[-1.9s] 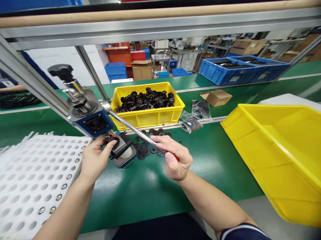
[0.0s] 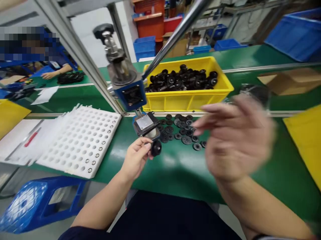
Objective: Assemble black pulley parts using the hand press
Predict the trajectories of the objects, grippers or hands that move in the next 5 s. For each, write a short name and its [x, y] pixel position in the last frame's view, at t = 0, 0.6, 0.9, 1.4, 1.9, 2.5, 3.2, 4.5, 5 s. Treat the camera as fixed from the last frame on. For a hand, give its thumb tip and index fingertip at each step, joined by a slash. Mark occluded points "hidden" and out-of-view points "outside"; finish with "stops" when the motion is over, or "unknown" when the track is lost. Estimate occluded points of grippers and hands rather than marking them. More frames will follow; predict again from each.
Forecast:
press lever with red knob: [176, 37] [176, 37] [176, 37] [176, 37] [176, 37] [215, 15] [174, 117] [145, 68] [145, 68]
black pulley assembly: [155, 147] [161, 158] [162, 158] [160, 161] [160, 160] [138, 120] [140, 118] hidden hidden
left hand: [150, 144]/[151, 143] [159, 155]/[159, 157] [157, 155]/[161, 156] [156, 156]/[159, 156] [157, 158]/[156, 155] [146, 120]/[142, 117] [146, 120]/[141, 121] [90, 161]/[84, 162] unknown
right hand: [214, 147]/[227, 102] [159, 169]/[162, 149] [169, 162]/[166, 150] [166, 163]/[164, 157] [168, 160]/[164, 156] unknown

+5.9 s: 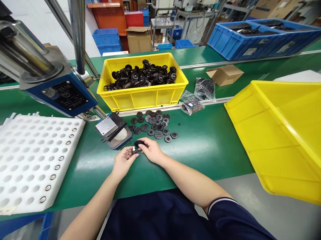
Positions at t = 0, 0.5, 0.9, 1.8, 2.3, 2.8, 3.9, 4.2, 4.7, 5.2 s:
cylindrical rotor with metal shaft: [132, 151] [131, 154] [130, 151] [127, 153] [131, 155] [131, 157] [132, 155] [127, 156] [84, 127] [84, 125]
large black pulley disc: [139, 143] [134, 149] [132, 147] [129, 150] [132, 153] [133, 154] [133, 153] [132, 153] [94, 127] [89, 119]
small black pulley disc: hidden hidden hidden [142, 145] [143, 143] [134, 153] [134, 152] [134, 152] [97, 126] [88, 117]
left hand: [138, 155]/[135, 149] [135, 154]/[134, 151] [134, 152]/[132, 149] [134, 154]/[131, 149] [135, 156]/[134, 152] [134, 157]/[135, 150] [131, 157]/[134, 151] [130, 158]/[127, 153] [92, 123]/[89, 118] [98, 120]/[97, 115]
right hand: [139, 145]/[136, 142] [139, 152]/[130, 147] [137, 153]/[134, 142] [140, 150]/[140, 138] [138, 148]/[141, 140] [131, 160]/[133, 150] [130, 158]/[134, 150] [139, 146]/[139, 141] [138, 141]/[139, 137] [114, 140]/[120, 129]

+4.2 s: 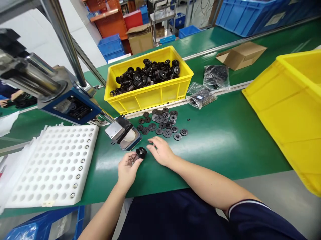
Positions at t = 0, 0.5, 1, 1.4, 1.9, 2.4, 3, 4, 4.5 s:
press lever with red knob: [63, 37] [63, 37] [63, 37] [63, 37] outside [138, 78] [137, 108] [132, 111] [131, 114]
cylindrical rotor with metal shaft: [137, 157] [93, 133] [96, 130] [97, 130] [99, 129] [99, 128] [101, 128] stops
large black pulley disc: [141, 153] [102, 132] [97, 125] [97, 126] [99, 126] [99, 125] [101, 124] stops
small black pulley disc: [142, 153] [104, 131] [96, 123] [96, 124] [99, 124] [99, 123] [101, 123] stops
left hand: [139, 158]/[136, 154] [99, 129]/[97, 125] [104, 126]/[104, 121] [104, 127]/[104, 121] [106, 126]/[104, 120] [106, 125]/[105, 118] [107, 125]/[106, 120] stops
right hand: [147, 146]/[147, 141] [146, 142]/[147, 137] [124, 142]/[128, 131] [130, 136]/[137, 121] unknown

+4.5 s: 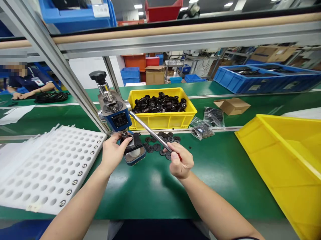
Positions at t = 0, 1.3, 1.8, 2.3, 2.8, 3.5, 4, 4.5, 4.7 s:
press lever with red knob: [150, 131] [168, 119] [138, 88] stops
cylindrical rotor with metal shaft: [123, 139] [120, 151] [142, 174] [143, 173] [161, 131] hidden hidden hidden hidden
large black pulley disc: [124, 135] [127, 153] [143, 172] [144, 171] [160, 129] hidden hidden hidden hidden
small black pulley disc: [124, 134] [130, 154] [144, 171] [144, 169] [161, 128] hidden hidden hidden hidden
cylindrical rotor with metal shaft: [63, 203] [63, 203] [63, 203] [63, 203] [63, 203] [62, 201] [94, 190] [124, 180] [145, 173]
large black pulley disc: hidden hidden hidden hidden hidden hidden hidden [157, 154] [152, 163]
left hand: [130, 137]/[129, 133] [123, 150]/[123, 145] [141, 168]/[143, 170] [143, 170]/[147, 174] [144, 176]/[149, 179] [70, 199]/[65, 199] unknown
right hand: [172, 152]/[169, 144] [192, 155]/[220, 114] [141, 186]/[141, 163] [140, 182]/[142, 170] [155, 134]/[160, 129] [178, 146]/[178, 143] [156, 156]/[155, 148] [158, 152]/[155, 150] [149, 164]/[149, 159]

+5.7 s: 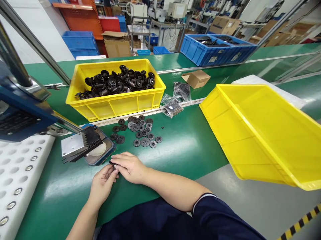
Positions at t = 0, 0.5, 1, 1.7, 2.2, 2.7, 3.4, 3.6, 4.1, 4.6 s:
cylindrical rotor with metal shaft: [113, 168] [110, 167] [104, 167] [106, 169] [107, 170] [110, 172] [112, 173] [112, 172] [112, 172] [102, 174]
large black pulley disc: [114, 164] [112, 162] [107, 162] [108, 165] [108, 166] [112, 169] [114, 170] [113, 170] [113, 169] [108, 169]
small black pulley disc: hidden hidden [112, 135] [123, 158] [122, 158] [114, 169] [115, 170] [114, 170] [114, 169] [109, 167]
left hand: [119, 171]/[118, 166] [116, 167]/[115, 163] [111, 166]/[112, 161] [113, 167]/[113, 164] [115, 168]/[114, 163] [116, 170]/[117, 165] [117, 170]/[118, 165] [117, 170]/[118, 164] [117, 170]/[118, 166] [107, 176]/[101, 172]
right hand: [117, 167]/[109, 162] [117, 159]/[113, 154] [114, 138]/[110, 136] [120, 165]/[120, 154] [117, 164]/[123, 151] [111, 177]/[109, 165] [114, 176]/[113, 167] [114, 176]/[113, 167] [114, 176]/[112, 166] [117, 169]/[114, 153]

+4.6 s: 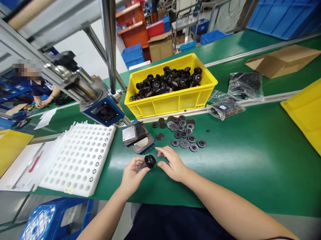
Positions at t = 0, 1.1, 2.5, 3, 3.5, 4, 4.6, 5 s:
cylindrical rotor with metal shaft: [145, 163] [117, 135] hidden hidden [154, 167] [156, 167] [151, 160] [148, 161]
large black pulley disc: [149, 161] [116, 131] [163, 163] [165, 166] [155, 164] [157, 164] [152, 158] [148, 159]
small black pulley disc: [151, 160] [116, 129] [165, 163] [167, 165] [169, 162] [170, 159] [167, 153] [166, 154]
left hand: [149, 167]/[145, 162] [123, 132]/[124, 126] unknown

